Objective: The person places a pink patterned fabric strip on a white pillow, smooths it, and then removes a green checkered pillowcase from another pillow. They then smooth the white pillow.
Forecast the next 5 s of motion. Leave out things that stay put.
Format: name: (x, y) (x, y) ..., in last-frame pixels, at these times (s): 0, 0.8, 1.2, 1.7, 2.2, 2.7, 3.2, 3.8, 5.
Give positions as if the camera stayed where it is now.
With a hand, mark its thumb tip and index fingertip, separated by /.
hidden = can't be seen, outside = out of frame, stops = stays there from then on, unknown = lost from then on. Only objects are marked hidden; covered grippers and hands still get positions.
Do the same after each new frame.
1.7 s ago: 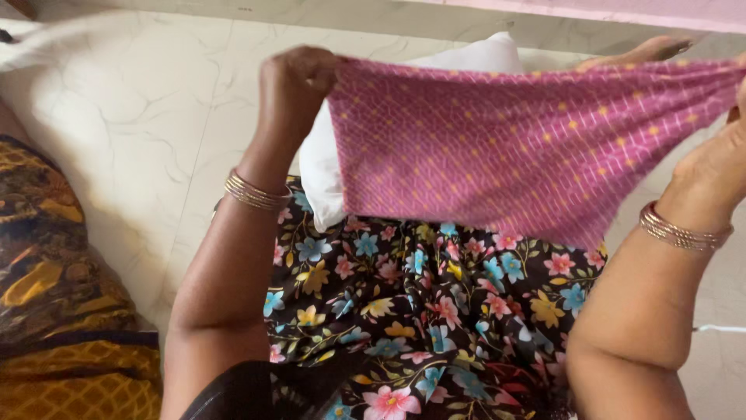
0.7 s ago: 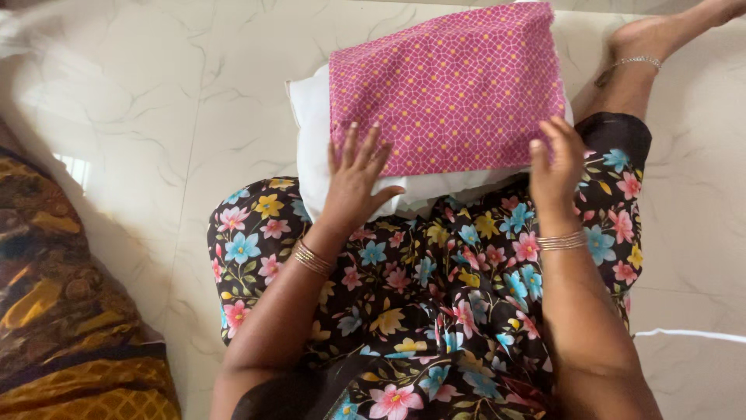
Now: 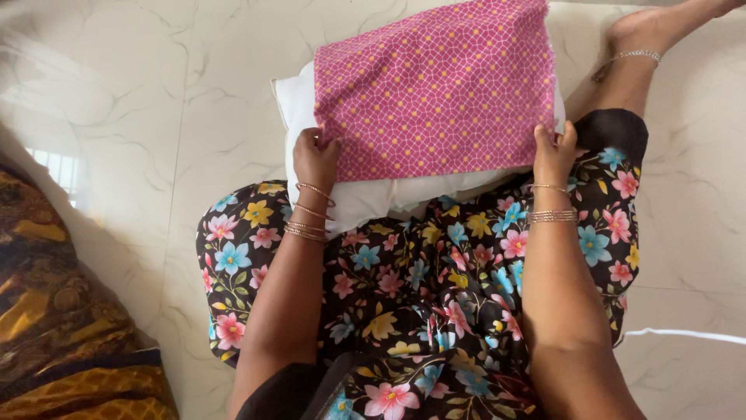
pink patterned fabric: (436, 98) (440, 120) (441, 116) (438, 103) (423, 105) (419, 118) (423, 114) (426, 125) (433, 101)
left hand: (337, 142)/(313, 129) (335, 193)/(356, 173) (338, 173)/(336, 166) (320, 155)/(315, 151) (355, 166)/(337, 136) (371, 190)/(341, 138) (334, 171)/(333, 148) (314, 147)/(311, 142) (294, 155)/(307, 152)
right hand: (538, 125)/(563, 117) (578, 167)/(571, 142) (587, 141)/(590, 132) (570, 106)/(572, 107) (514, 115)/(534, 89) (513, 133)/(532, 108) (534, 155)/(533, 112) (551, 130)/(555, 131) (573, 118)/(568, 110)

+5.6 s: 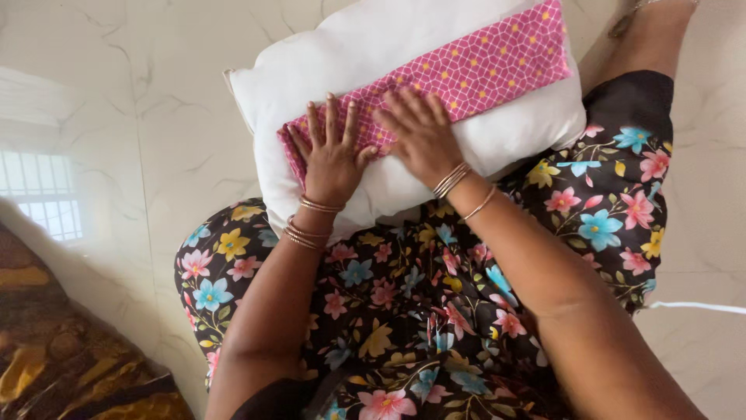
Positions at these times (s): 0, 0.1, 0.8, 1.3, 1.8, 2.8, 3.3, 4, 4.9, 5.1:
pink patterned fabric: (429, 89) (425, 92) (416, 96) (415, 84) (405, 73) (415, 89) (407, 98) (397, 88) (374, 98) (374, 98)
white pillow: (410, 105) (410, 105) (408, 102) (410, 89) (401, 74) (414, 85) (414, 85) (414, 85) (395, 92) (392, 92)
left hand: (378, 145)/(354, 100) (383, 150)/(354, 102) (355, 186)/(316, 117) (348, 180)/(314, 108) (291, 162)/(275, 150) (274, 107)/(272, 118) (277, 129)/(264, 127) (362, 115)/(346, 77) (315, 120)/(264, 125) (394, 151)/(365, 118)
right hand: (391, 135)/(384, 97) (443, 91)/(457, 52) (509, 116)/(539, 103) (425, 168)/(460, 98) (500, 151)/(523, 121) (535, 114)/(529, 89) (542, 120)/(530, 102) (361, 119)/(363, 82) (505, 119)/(549, 100) (434, 152)/(456, 119)

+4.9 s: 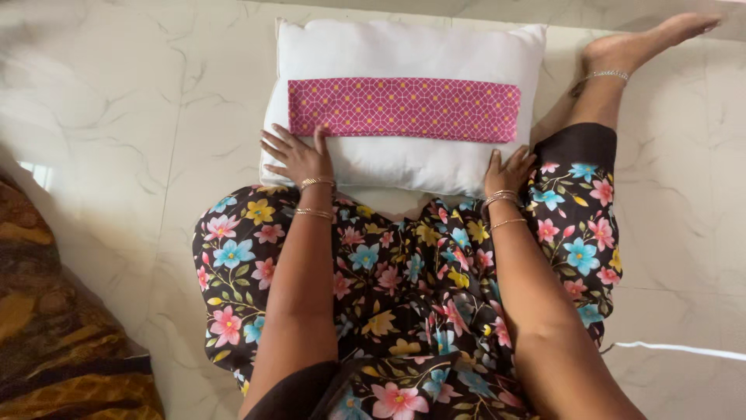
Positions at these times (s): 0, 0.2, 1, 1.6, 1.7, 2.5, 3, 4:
white pillow: (401, 108) (399, 108) (398, 99) (392, 94) (394, 95) (353, 91) (349, 104) (342, 109)
left hand: (323, 123)/(273, 122) (394, 161)/(370, 128) (355, 148)/(318, 135) (321, 138)/(282, 144) (312, 138)/(275, 155) (392, 156)/(359, 124) (375, 159)/(333, 141) (392, 180)/(357, 148)
right hand: (492, 146)/(530, 134) (429, 167)/(453, 138) (448, 180)/(486, 136) (455, 178)/(487, 136) (455, 180)/(484, 142) (422, 167)/(453, 140) (394, 227)/(415, 213) (446, 130)/(466, 124)

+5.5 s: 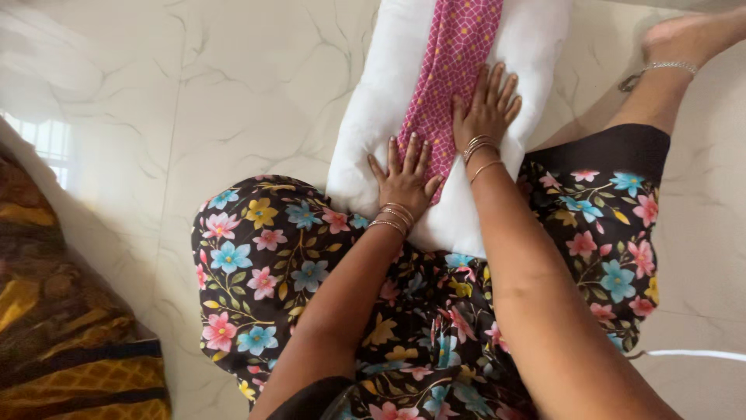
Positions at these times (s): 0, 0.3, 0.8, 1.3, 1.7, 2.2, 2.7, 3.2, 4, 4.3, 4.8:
white pillow: (448, 93) (457, 94) (451, 96) (459, 105) (455, 102) (463, 91) (465, 95) (462, 95) (463, 97) (469, 102) (451, 107)
left hand: (440, 178)/(427, 142) (446, 180)/(432, 145) (441, 185)/(425, 149) (439, 187)/(426, 152) (443, 191)/(430, 155) (443, 185)/(417, 148) (413, 159)/(372, 139) (385, 156)/(344, 155) (441, 185)/(412, 148) (442, 182)/(396, 152) (375, 116)/(339, 100)
right hand: (456, 97)/(486, 66) (469, 117)/(501, 89) (457, 204)/(491, 178) (430, 206)/(448, 175) (457, 163)/(487, 139) (476, 181)/(511, 166) (465, 170)/(490, 143) (493, 170)/(524, 162) (451, 175)/(482, 148) (484, 174)/(526, 161) (443, 205)/(438, 209)

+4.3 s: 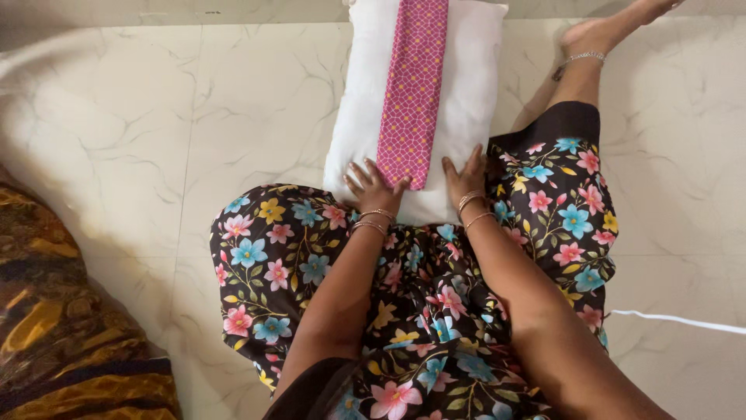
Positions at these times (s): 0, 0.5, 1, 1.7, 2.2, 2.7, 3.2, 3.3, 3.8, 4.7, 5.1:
white pillow: (417, 100) (402, 106) (408, 108) (407, 98) (373, 111) (376, 101) (376, 90) (371, 91) (376, 89) (383, 70) (382, 70)
left hand: (407, 173)/(362, 154) (336, 123)/(305, 117) (395, 142)/(365, 109) (389, 122)/(364, 87) (338, 167)/(302, 120) (331, 189)/(296, 124) (315, 170)/(282, 113) (313, 170)/(283, 115) (295, 167)/(258, 125) (295, 161)/(270, 121) (364, 163)/(359, 107)
right hand: (444, 160)/(480, 144) (412, 193)/(410, 200) (387, 158)/(395, 124) (506, 83)/(526, 76) (458, 135)/(478, 123) (442, 122)/(463, 96) (408, 137)/(421, 101) (377, 156)/(379, 117) (479, 105)/(504, 97) (482, 139)/(506, 111) (404, 156)/(391, 117)

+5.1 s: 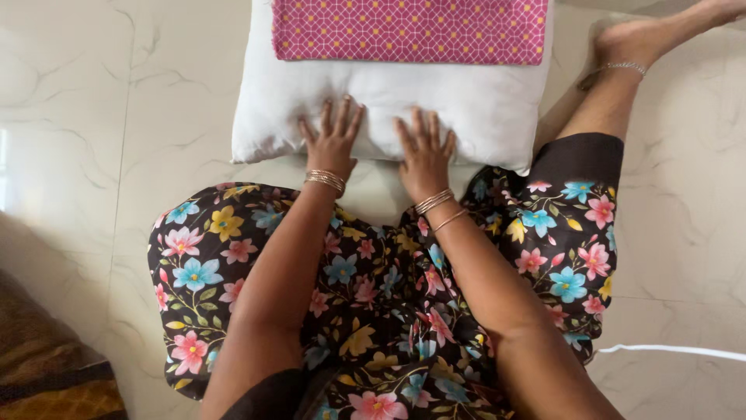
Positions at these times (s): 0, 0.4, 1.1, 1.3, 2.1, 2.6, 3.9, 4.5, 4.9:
white pillow: (394, 61) (392, 58) (386, 113) (386, 110) (385, 108) (385, 108) (385, 108) (385, 108) (370, 99)
left hand: (360, 162)/(365, 102) (297, 123)/(293, 90) (309, 168)/(305, 169) (331, 164)/(321, 168) (373, 134)/(350, 86) (376, 147)/(353, 101) (352, 184)/(380, 142) (379, 194)/(377, 142) (351, 175)/(295, 120)
right hand: (403, 161)/(398, 119) (477, 136)/(481, 110) (471, 188)/(461, 179) (478, 191)/(473, 174) (408, 85)/(426, 50) (465, 132)/(498, 106) (426, 183)/(394, 149) (403, 188)/(392, 152) (440, 164)/(480, 136)

